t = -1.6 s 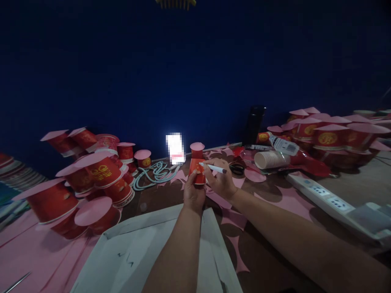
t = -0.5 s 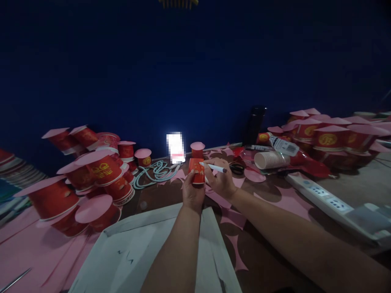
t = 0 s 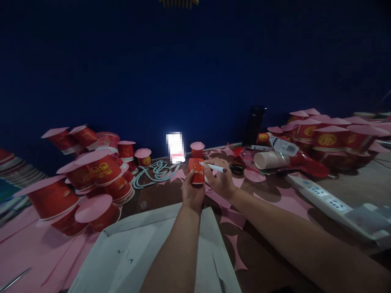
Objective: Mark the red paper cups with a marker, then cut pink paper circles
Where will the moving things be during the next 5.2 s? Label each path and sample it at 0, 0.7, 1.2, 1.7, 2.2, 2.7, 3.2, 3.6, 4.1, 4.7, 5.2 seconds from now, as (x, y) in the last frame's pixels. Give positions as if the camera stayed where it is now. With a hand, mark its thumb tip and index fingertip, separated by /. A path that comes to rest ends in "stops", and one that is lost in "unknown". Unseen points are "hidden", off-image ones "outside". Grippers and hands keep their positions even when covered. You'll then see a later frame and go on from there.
red paper cup: (197, 171) (196, 170) (195, 170) (194, 167) (193, 169) (197, 169) (202, 164) (206, 166) (203, 166) (200, 169) (197, 168)
left hand: (195, 170)/(195, 167) (195, 170)/(194, 166) (197, 169)/(196, 164) (202, 168)/(200, 165) (197, 169)/(195, 166) (193, 168)/(194, 166) (211, 170)/(214, 169) (220, 176)/(221, 175) (196, 170)/(200, 166) (198, 168)/(201, 165) (205, 169)/(203, 168)
right hand: (205, 166)/(203, 164) (206, 166)/(203, 164) (207, 166)/(204, 163) (208, 164)/(205, 161) (208, 165)/(205, 159) (203, 163)/(205, 157) (211, 156)/(205, 157) (210, 156)/(203, 158) (208, 159)/(205, 158) (204, 165)/(207, 155) (211, 161)/(209, 152)

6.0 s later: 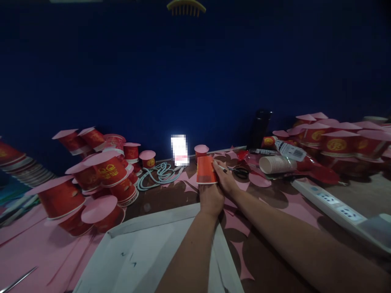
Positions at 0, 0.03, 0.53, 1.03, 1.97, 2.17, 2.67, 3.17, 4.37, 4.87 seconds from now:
red paper cup: (206, 169) (206, 169) (203, 167) (200, 168) (200, 163) (204, 162) (207, 163) (198, 165) stops
left hand: (222, 185)/(218, 174) (222, 184)/(218, 174) (217, 179)/(215, 169) (202, 177)/(199, 176) (207, 171)/(204, 168) (214, 173)/(212, 170) (205, 173)/(205, 172) (200, 173)/(200, 173) stops
right hand: (214, 162)/(209, 162) (214, 162)/(210, 161) (214, 162)/(210, 160) (217, 161)/(216, 158) (215, 167)/(214, 156) (214, 163)/(216, 156) (218, 160)/(218, 156) (209, 173)/(206, 168) (209, 173)/(208, 171) (209, 173)/(208, 171)

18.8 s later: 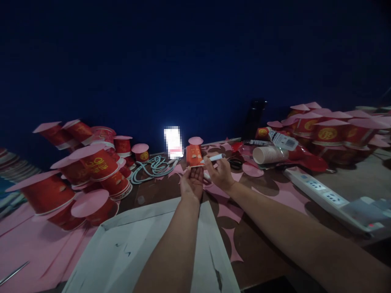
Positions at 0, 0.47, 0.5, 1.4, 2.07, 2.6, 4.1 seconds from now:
left hand: (191, 168)/(190, 166) (191, 167)/(192, 165) (192, 167)/(192, 165) (196, 164)/(195, 164) stops
right hand: (206, 158)/(203, 158) (207, 153)/(206, 153) (206, 154)/(205, 154) (209, 159)/(205, 148) (204, 164)/(202, 160) stops

